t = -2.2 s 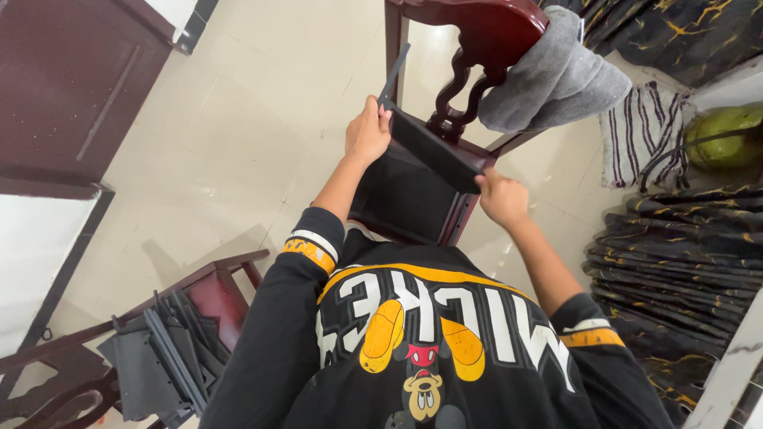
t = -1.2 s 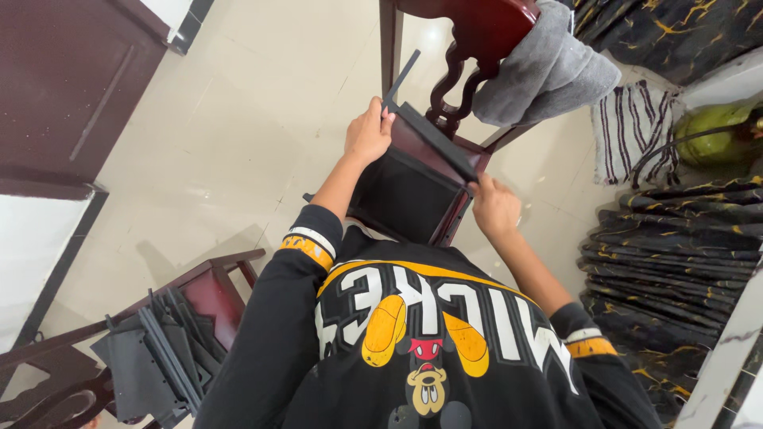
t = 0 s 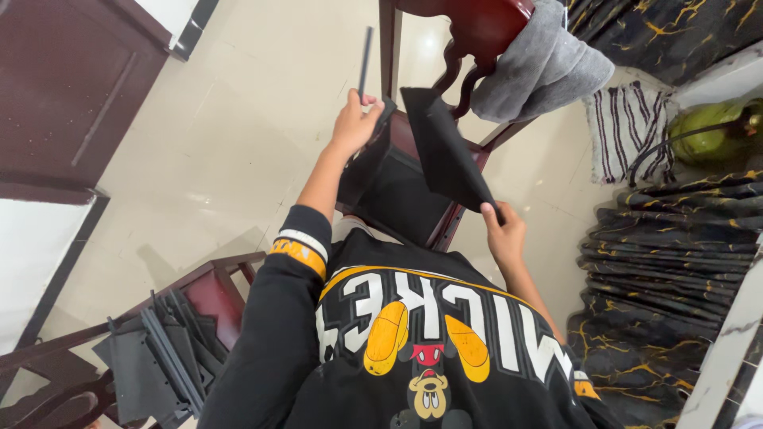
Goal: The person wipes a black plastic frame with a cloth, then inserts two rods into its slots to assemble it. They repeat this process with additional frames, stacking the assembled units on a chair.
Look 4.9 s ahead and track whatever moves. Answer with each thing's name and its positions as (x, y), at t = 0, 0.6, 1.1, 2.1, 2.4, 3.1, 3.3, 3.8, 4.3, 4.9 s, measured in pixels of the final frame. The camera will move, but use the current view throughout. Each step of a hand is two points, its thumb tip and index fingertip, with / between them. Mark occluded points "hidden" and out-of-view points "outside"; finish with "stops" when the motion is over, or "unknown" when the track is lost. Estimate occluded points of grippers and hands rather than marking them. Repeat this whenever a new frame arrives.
black fabric panel: (444, 149) (374, 125) (115, 231) (198, 361) (164, 354) (149, 375) outside stops
black rod: (365, 66) (296, 106) (85, 243) (211, 294) (200, 285) (215, 335) (215, 335) (215, 335) hidden hidden
black rod: hidden (451, 114) (334, 223) (222, 278) (214, 271) hidden hidden hidden hidden hidden
left hand: (379, 105)/(364, 105) (335, 133)/(321, 130) (161, 209)/(140, 209) (245, 300)/(222, 295) (217, 305)/(196, 294) (273, 327)/(247, 307) (282, 334)/(273, 310) (246, 299)/(225, 278) (251, 278)/(235, 254) (281, 233)/(271, 205)
right hand: (485, 205)/(488, 206) (459, 181)/(441, 210) (365, 239)/(353, 254) (315, 328)/(303, 313) (316, 331)/(310, 318) (350, 310)/(346, 302) (355, 305)/(350, 299) (317, 276)/(311, 274) (319, 251)/(311, 249) (345, 211)/(338, 211)

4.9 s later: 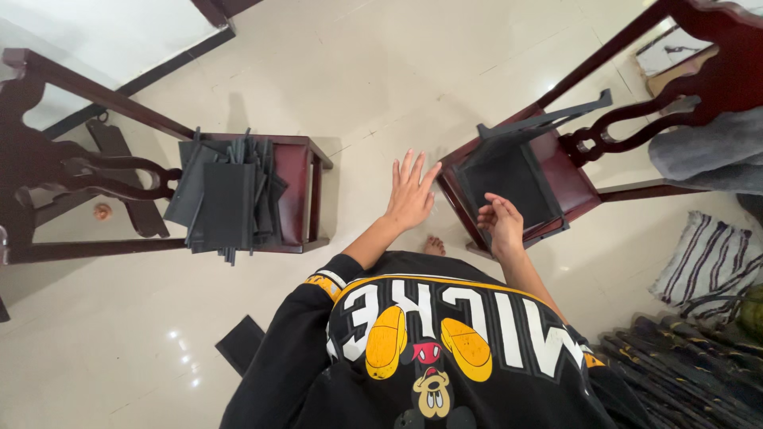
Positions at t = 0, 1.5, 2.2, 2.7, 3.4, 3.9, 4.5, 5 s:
black plastic frame with fabric shelf: (513, 191) (460, 84) (487, 99) (500, 103) (471, 23) (420, 40) (402, 16) outside
black fabric panel: (513, 137) (545, 112) hidden hidden (547, 13) (468, 48) outside outside
black plastic side bracket: (575, 110) (604, 110) (546, 98) (582, 111) outside outside hidden hidden
left hand: (431, 195)/(438, 164) (393, 89)/(390, 87) (463, 196)/(483, 181) (450, 194)/(462, 190) (500, 130)/(492, 128) (504, 135)/(483, 142) (462, 69)/(448, 86) (509, 51)/(492, 62)
right hand: (497, 201)/(487, 197) (559, 211)/(556, 211) (481, 188)/(475, 195) (447, 180)/(456, 184) (513, 124)/(496, 141) (519, 129)/(505, 152) (535, 134)/(512, 159) (502, 143)/(514, 130)

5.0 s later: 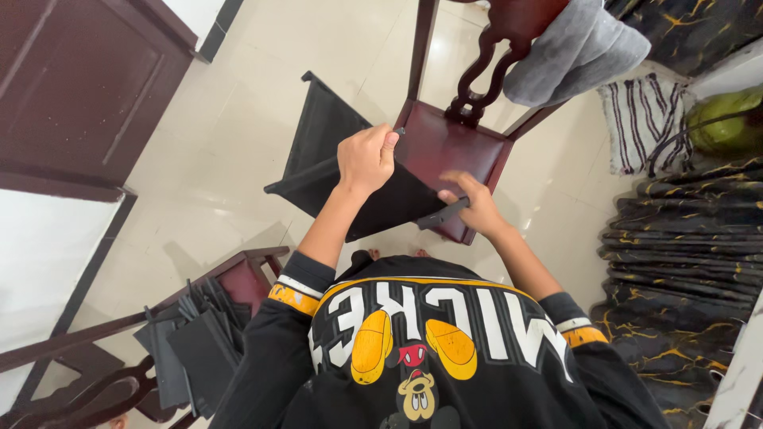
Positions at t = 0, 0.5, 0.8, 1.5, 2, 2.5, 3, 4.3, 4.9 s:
black plastic frame with fabric shelf: (324, 137) (443, 163) (441, 222) (452, 239) (447, 244) (440, 239) (454, 227) (436, 169) (423, 166)
black fabric panel: (370, 200) (395, 216) (407, 182) (386, 177) (367, 193) (373, 182) (379, 173) (394, 119) (385, 111)
black plastic side bracket: (444, 214) (385, 187) (444, 123) (469, 87) (465, 173) (491, 161) (495, 170) (496, 125) (480, 136)
black rod: hidden hidden hidden (449, 183) (442, 174) (462, 178) (464, 166) (470, 132) (463, 138)
left hand: (396, 131)/(389, 141) (383, 105)/(396, 126) (420, 143)/(418, 122) (439, 188)/(441, 180) (443, 177)/(443, 174) (450, 180)/(446, 178) (452, 169)/(450, 167) (455, 134)/(456, 129) (452, 137)/(453, 133)
right hand: (436, 195)/(441, 178) (435, 231)/(450, 230) (444, 180)/(446, 190) (456, 168)/(462, 164) (474, 177)/(466, 168) (504, 182)/(499, 171) (503, 236)/(522, 233) (504, 117)/(507, 117) (479, 158)/(481, 148)

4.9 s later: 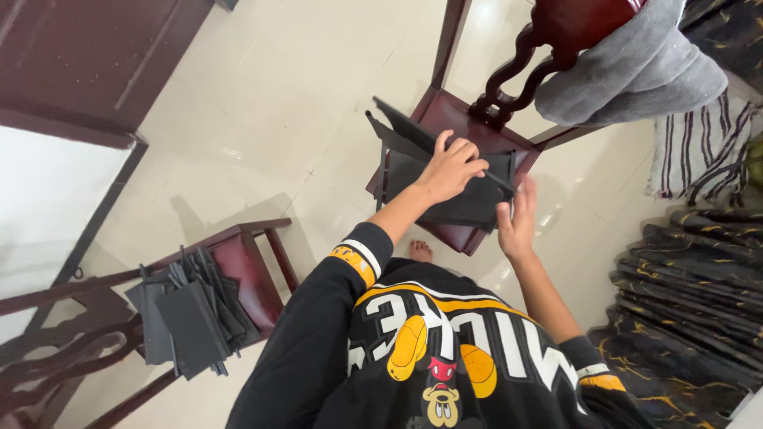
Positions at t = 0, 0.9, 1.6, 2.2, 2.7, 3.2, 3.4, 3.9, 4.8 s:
black plastic frame with fabric shelf: (441, 197) (440, 235) stops
black fabric panel: (411, 133) (411, 153) (429, 175) (434, 174) (448, 168) (439, 167) (409, 206) (417, 221) (279, 252)
black plastic side bracket: (510, 179) (519, 210) (480, 187) (490, 193) (508, 219) (484, 236) (445, 247) (447, 278) (351, 344)
black rod: (491, 178) (485, 180) (406, 140) (369, 147) (379, 133) (376, 156) (385, 168) (384, 246) (290, 284)
left hand: (479, 173)/(481, 170) (476, 186)/(495, 179) (377, 151)/(381, 138) (375, 166)/(371, 148) (393, 141)/(389, 137) (407, 152)/(398, 150) (411, 188)/(408, 180) (407, 253)/(400, 243) (239, 282)/(246, 279)
right hand: (504, 201)/(506, 188) (490, 199)/(508, 172) (477, 182)/(484, 170) (484, 181)/(487, 176) (508, 182)/(513, 179) (490, 175)/(498, 152) (432, 203)/(431, 177) (435, 222)/(431, 204) (360, 276)/(357, 264)

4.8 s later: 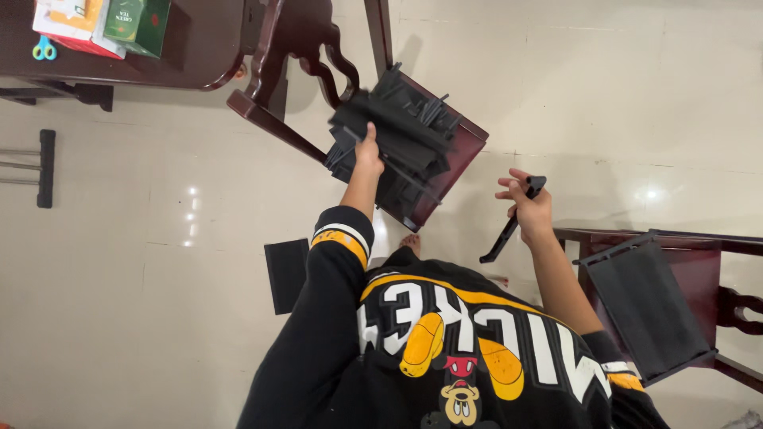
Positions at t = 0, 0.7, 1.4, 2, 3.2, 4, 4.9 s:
black fabric panel: (393, 131) (395, 156) (355, 219) stops
black plastic side bracket: (513, 220) (462, 189) (363, 208) stops
black rod: (387, 163) (355, 151) (391, 85) stops
black fabric panel: (287, 274) (287, 274) (287, 274) (287, 274) (239, 350) (246, 416) (371, 336)
left hand: (372, 123)/(371, 127) (375, 157)/(353, 158) (378, 231)/(369, 214) (348, 262)/(341, 247) (241, 391)/(203, 399) outside (367, 321)/(384, 321)
right hand: (514, 183)/(511, 172) (476, 163)/(477, 158) (400, 211)/(407, 203) (364, 248)/(363, 241) (288, 378)/(281, 366) (277, 416)/(283, 407) (407, 341)/(403, 334)

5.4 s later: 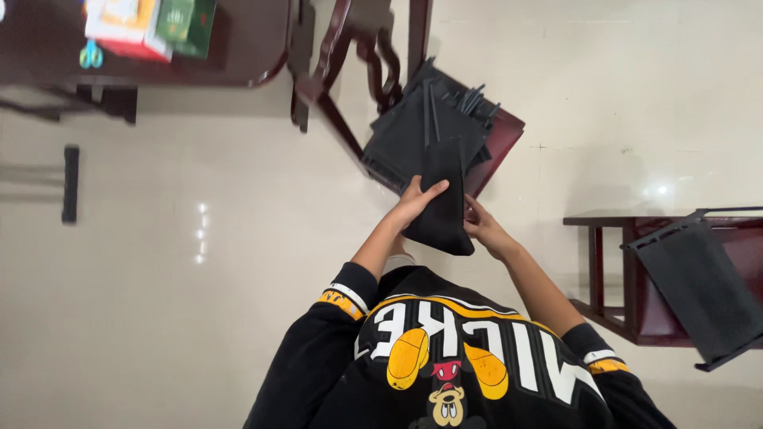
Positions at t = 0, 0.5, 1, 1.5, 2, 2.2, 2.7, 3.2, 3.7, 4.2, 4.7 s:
black plastic frame with fabric shelf: (697, 290) (697, 290) (697, 290) (697, 290) (697, 290) (697, 290) (697, 290) (697, 290) (697, 290) (697, 290) outside
black plastic side bracket: (434, 117) (433, 125) (473, 92) (562, 86) (499, 30) (499, 30) (499, 30) (499, 30) (499, 30) hidden hidden
black fabric panel: (441, 203) (418, 165) (427, 124) (451, 105) outside stops
left hand: (447, 181)/(418, 176) (392, 157)/(400, 163) (417, 133)/(427, 148) (439, 88)/(414, 81) (428, 121)/(418, 87) (428, 132)/(419, 100) (507, 99)/(507, 84) (607, 124)/(613, 119) (664, 70)/(678, 66) (719, 29)/(757, 0) outside
right hand: (460, 222)/(465, 198) (441, 162)/(444, 159) (467, 144)/(479, 128) (526, 143)/(545, 132) (442, 127)/(463, 110) (464, 123)/(478, 111) (569, 143)/(568, 134) (685, 187)/(679, 178) (728, 184)/(723, 175) outside outside

